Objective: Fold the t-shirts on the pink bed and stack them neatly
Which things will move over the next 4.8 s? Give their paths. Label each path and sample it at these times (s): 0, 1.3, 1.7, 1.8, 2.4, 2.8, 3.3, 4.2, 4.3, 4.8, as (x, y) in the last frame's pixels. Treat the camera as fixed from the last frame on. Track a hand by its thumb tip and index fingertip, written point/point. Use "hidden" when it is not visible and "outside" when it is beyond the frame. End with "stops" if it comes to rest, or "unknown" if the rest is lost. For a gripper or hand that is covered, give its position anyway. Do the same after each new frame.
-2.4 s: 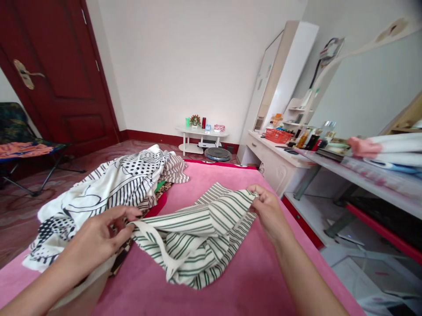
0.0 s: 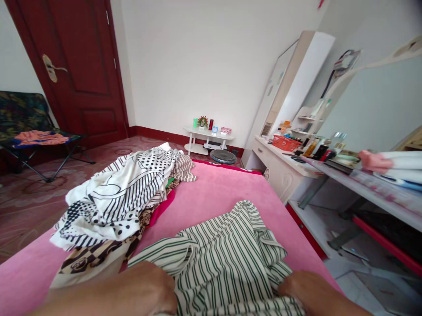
white t-shirt with green stripes: hidden (215, 221) (211, 233) (212, 235) (209, 222) (209, 221) (210, 220) (213, 226) (212, 225) (202, 240)

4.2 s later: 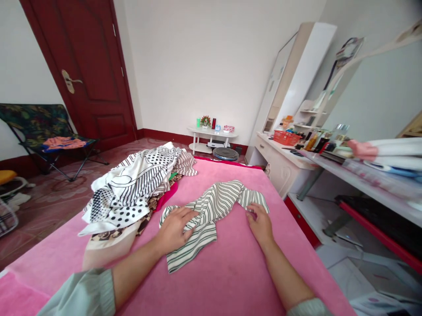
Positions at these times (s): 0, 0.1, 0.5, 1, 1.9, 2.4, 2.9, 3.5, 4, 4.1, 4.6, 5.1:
white t-shirt with green stripes: (208, 211) (207, 209) (195, 218) (211, 220) (216, 198) (210, 213) (216, 220) (216, 233) (215, 242) (226, 247) (219, 189) (216, 199)
left hand: (193, 226)/(201, 215) (192, 221)/(198, 212) (188, 207)/(193, 205) (188, 187)/(189, 187) (212, 209)/(223, 201) (203, 207)/(209, 194) unknown
right hand: (249, 213)/(246, 207) (245, 213)/(241, 205) (210, 216)/(202, 214) (267, 195)/(266, 195) (214, 198)/(210, 195) (216, 266)/(209, 243) (244, 221)/(241, 194) (239, 237)/(234, 213) (274, 236)/(267, 228) (296, 228)/(295, 223) (270, 155)/(278, 151) (247, 251)/(246, 225)

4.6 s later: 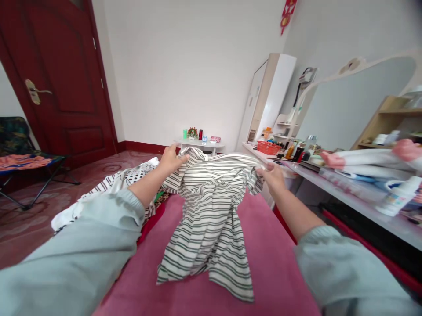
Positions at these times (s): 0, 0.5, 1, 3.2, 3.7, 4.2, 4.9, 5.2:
white t-shirt with green stripes: (211, 211) (208, 222) (212, 212) (222, 227) (222, 229) (215, 224) (212, 232) (219, 234)
left hand: (188, 158)/(182, 148) (168, 259)/(166, 263) (161, 225)/(159, 227) (219, 228)/(219, 216) unknown
right hand: (258, 171)/(264, 166) (245, 280)/(242, 248) (276, 236)/(264, 229) (255, 202)/(260, 198) (257, 191)/(256, 189) (245, 189)/(248, 188) (214, 201)/(219, 192) (239, 232)/(245, 218)

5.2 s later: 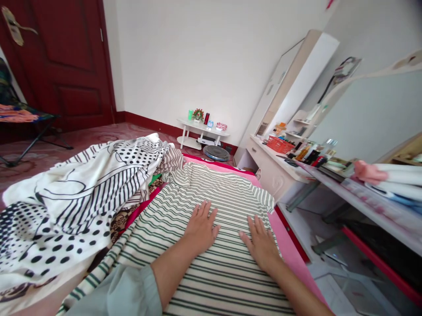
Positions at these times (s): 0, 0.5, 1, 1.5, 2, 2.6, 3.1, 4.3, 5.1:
white t-shirt with green stripes: (218, 230) (212, 224) (209, 222) (213, 218) (211, 221) (212, 220) (207, 215) (210, 244) (203, 246)
left hand: (220, 225)/(217, 208) (220, 226)/(218, 209) (204, 184)/(204, 176) (201, 176)/(202, 174) (197, 181)/(198, 178) (209, 186)/(202, 178) (206, 184)/(197, 176) (200, 214)/(197, 199) (94, 306)/(115, 266)
right hand: (241, 232)/(249, 217) (228, 207)/(233, 198) stops

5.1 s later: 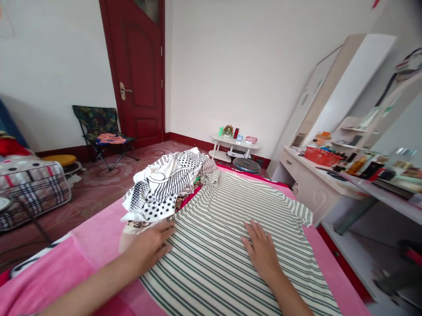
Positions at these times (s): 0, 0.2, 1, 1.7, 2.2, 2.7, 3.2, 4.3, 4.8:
white t-shirt with green stripes: (234, 233) (231, 230) (214, 216) (246, 221) (250, 221) (250, 217) (244, 213) (253, 246) (254, 236)
left hand: (169, 246)/(177, 229) (157, 242)/(163, 223) (164, 233)/(157, 240) (236, 287)/(236, 294) (250, 244)/(249, 234) (244, 232)/(241, 216) (244, 230)/(241, 215) (219, 213)/(222, 208) (224, 202)/(223, 198)
right hand: (244, 237)/(246, 224) (244, 233)/(245, 224) (213, 162)/(213, 162) (242, 180)/(243, 176) (257, 193)/(261, 192) (254, 187)/(253, 186) (235, 184)/(237, 179) (206, 284)/(204, 279) (198, 280)/(194, 283)

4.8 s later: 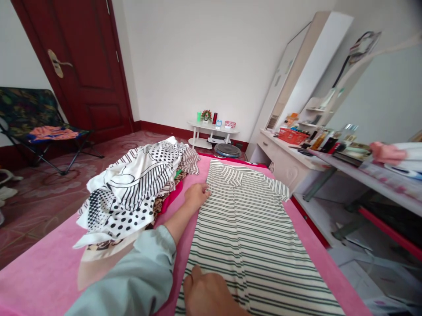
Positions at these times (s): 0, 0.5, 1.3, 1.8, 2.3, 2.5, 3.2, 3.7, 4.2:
left hand: (210, 193)/(208, 190) (208, 193)/(208, 193) (205, 187)/(204, 185) (210, 180)/(208, 179) (205, 177)/(204, 177) (204, 180)/(204, 177) (203, 196)/(202, 187) (209, 207)/(209, 195) (210, 208)/(207, 195)
right hand: (191, 286)/(187, 290) (191, 279)/(187, 284) (188, 296)/(190, 273) (193, 274)/(187, 276) (180, 282)/(181, 279) (205, 244)/(202, 243) (219, 224)/(214, 224) (227, 207)/(226, 201) (227, 184)/(227, 184)

